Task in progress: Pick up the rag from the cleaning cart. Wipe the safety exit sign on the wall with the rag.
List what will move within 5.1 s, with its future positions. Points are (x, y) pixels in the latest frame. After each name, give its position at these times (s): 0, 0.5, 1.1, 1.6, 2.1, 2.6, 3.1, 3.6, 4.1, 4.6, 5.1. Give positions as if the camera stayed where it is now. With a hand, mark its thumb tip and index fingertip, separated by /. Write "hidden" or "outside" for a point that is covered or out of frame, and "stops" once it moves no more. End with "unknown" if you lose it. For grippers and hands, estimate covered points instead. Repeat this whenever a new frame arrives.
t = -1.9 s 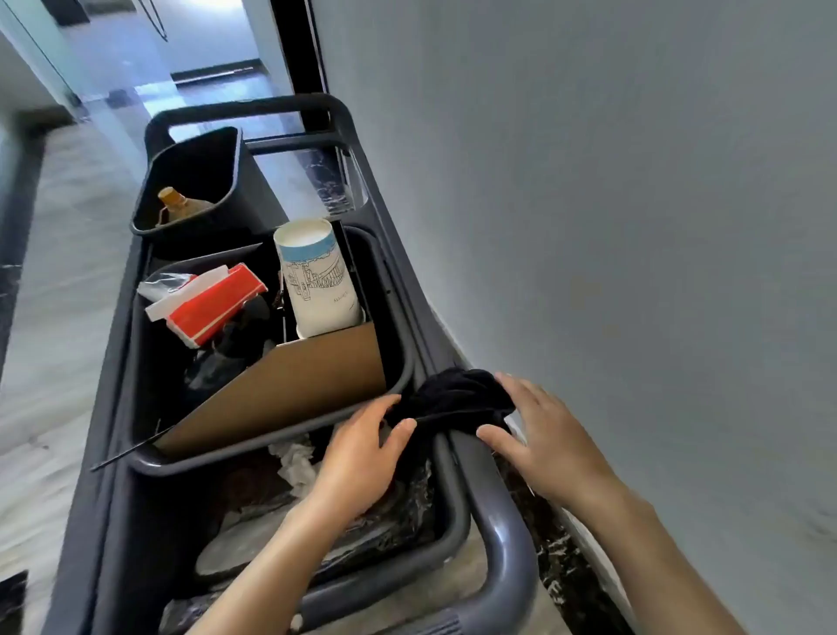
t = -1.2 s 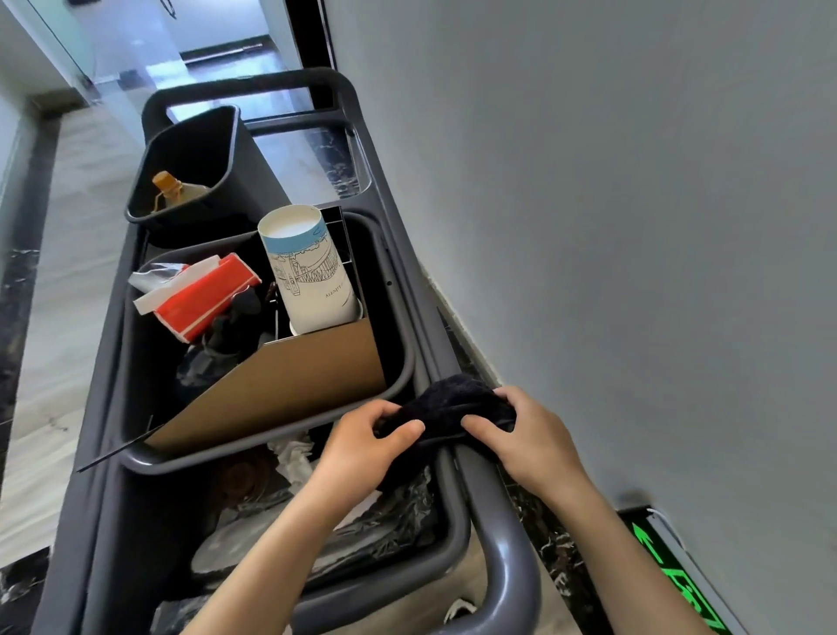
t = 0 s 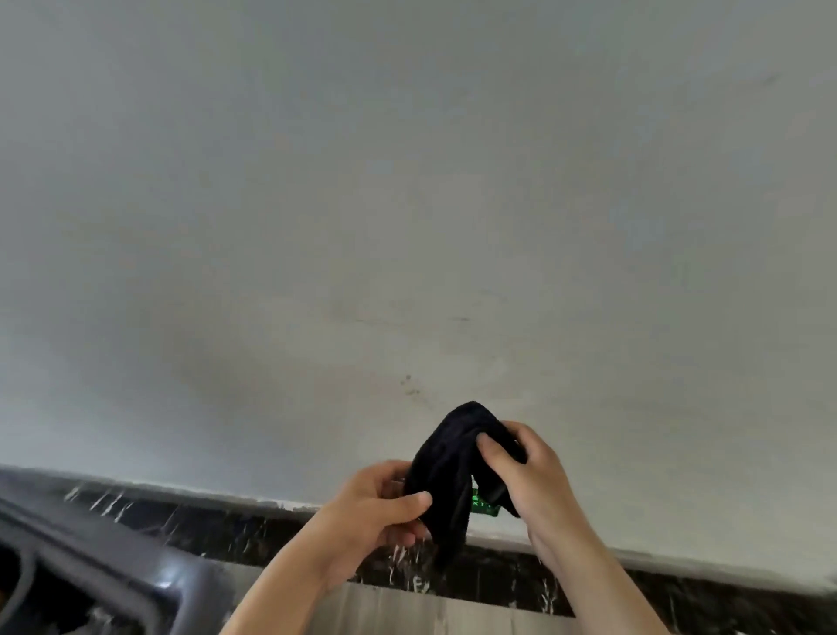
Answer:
dark navy rag: (455, 458) (505, 454) (475, 498) (462, 522) (459, 518) (441, 480) (404, 479) (419, 482) (468, 487) (478, 492) (517, 525)
left hand: (427, 497)/(433, 480) (476, 439)/(491, 443) (464, 489)/(470, 497) (435, 494)/(442, 497) (428, 426)/(432, 408) (428, 412)/(435, 396) stops
right hand: (482, 432)/(480, 430) (526, 431)/(511, 437) (475, 484)/(472, 480) (463, 510)/(463, 502) (462, 511)/(459, 499) (441, 483)/(438, 472) (404, 500)/(399, 474) (424, 510)/(419, 478) (471, 510)/(473, 484) (482, 515)/(481, 489) (517, 524)/(528, 510)

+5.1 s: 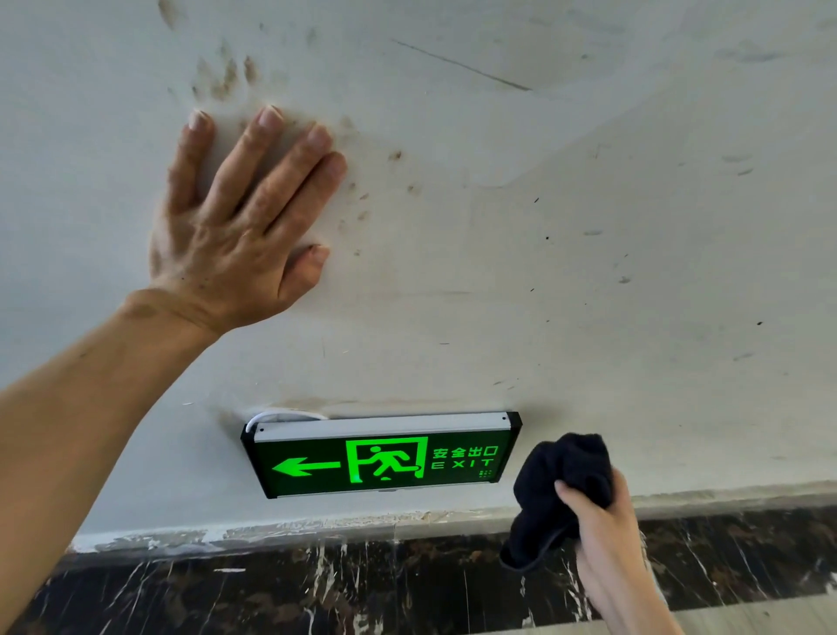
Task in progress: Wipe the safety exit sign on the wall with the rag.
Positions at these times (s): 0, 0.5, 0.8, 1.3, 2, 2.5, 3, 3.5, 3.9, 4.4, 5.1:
dark navy rag: (555, 492) (515, 453) (501, 485) (497, 525) (378, 523) (293, 533) (401, 521) (510, 508) (490, 465) (371, 464) (260, 526)
right hand: (552, 489)/(575, 456) (514, 440)/(524, 427) (506, 468)/(509, 452) (498, 508)/(503, 495) (391, 507)/(394, 485) (305, 517)/(305, 499) unknown

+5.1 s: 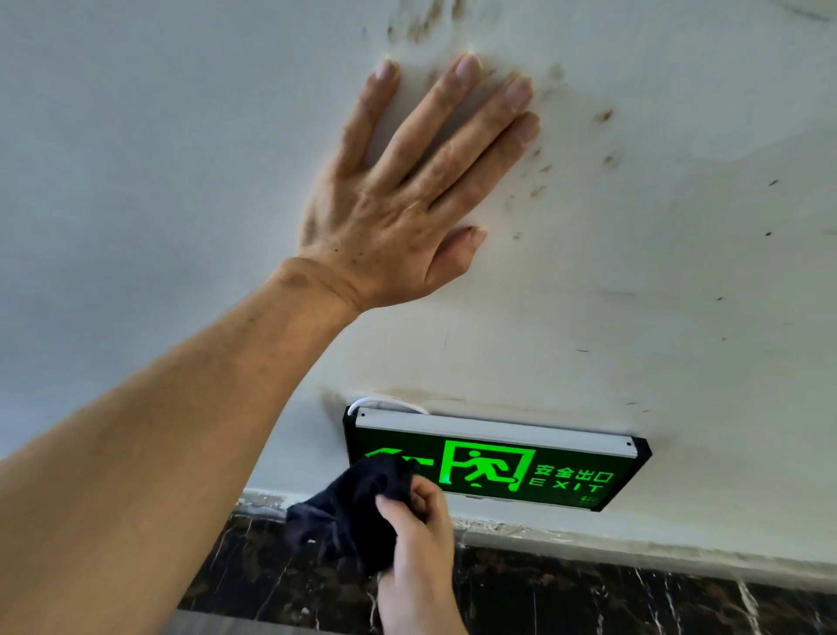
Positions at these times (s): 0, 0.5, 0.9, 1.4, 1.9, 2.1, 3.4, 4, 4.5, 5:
dark navy rag: (356, 513) (627, 510) (534, 502) (373, 492) (516, 570) (608, 554) (355, 525) (530, 580) (542, 613) (424, 560)
left hand: (474, 205)/(510, 95) (471, 202)/(504, 94) (473, 202)/(505, 98) (476, 203)/(506, 98) (475, 202)/(511, 95) (471, 201)/(506, 93) (478, 201)/(505, 99) (513, 368)/(516, 278) (526, 572)/(534, 559) (401, 531)/(412, 516)
right hand: (383, 509)/(404, 491) (629, 501)/(668, 498) (517, 483)/(544, 471) (354, 475)/(368, 457) (525, 559)/(537, 539) (606, 545)/(628, 536) (355, 524)/(364, 501) (538, 565)/(548, 536) (537, 574)/(553, 538) (509, 377)/(534, 296)

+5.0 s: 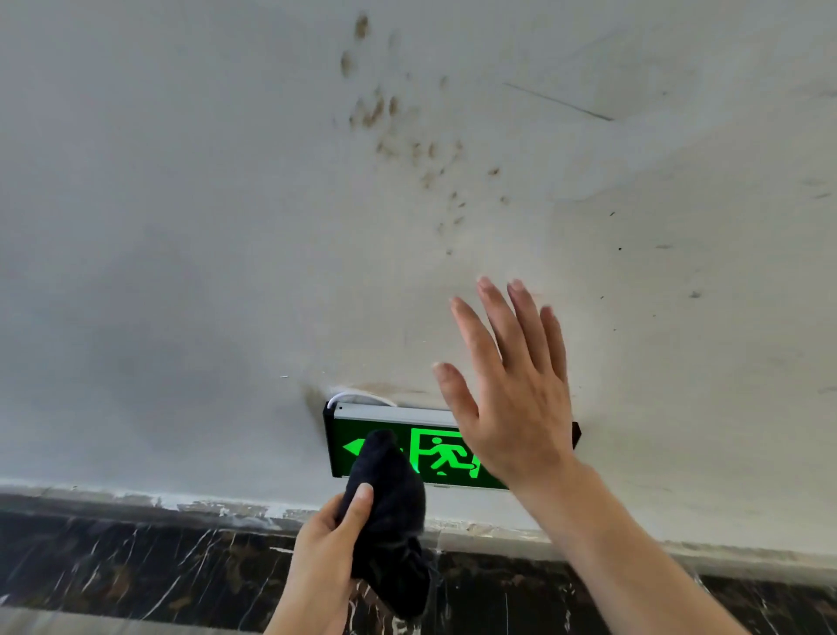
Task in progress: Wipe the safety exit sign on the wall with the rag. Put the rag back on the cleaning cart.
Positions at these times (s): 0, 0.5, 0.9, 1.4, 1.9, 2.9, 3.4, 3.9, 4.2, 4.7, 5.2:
dark navy rag: (388, 521) (297, 489) (302, 392) (309, 434) (331, 496) (428, 535) (583, 332) hidden hidden hidden hidden
left hand: (369, 494)/(380, 490) (284, 480)/(277, 481) (308, 418)/(281, 387) (312, 459)/(309, 422) (323, 514)/(323, 484) (430, 521)/(428, 500) (538, 252)/(529, 318) unknown
right hand: (443, 353)/(460, 294) (440, 325)/(442, 271) (437, 321)/(443, 269) (436, 324)/(439, 270) (435, 323)/(437, 271) (444, 459)/(433, 405) (718, 272)/(690, 214) unknown

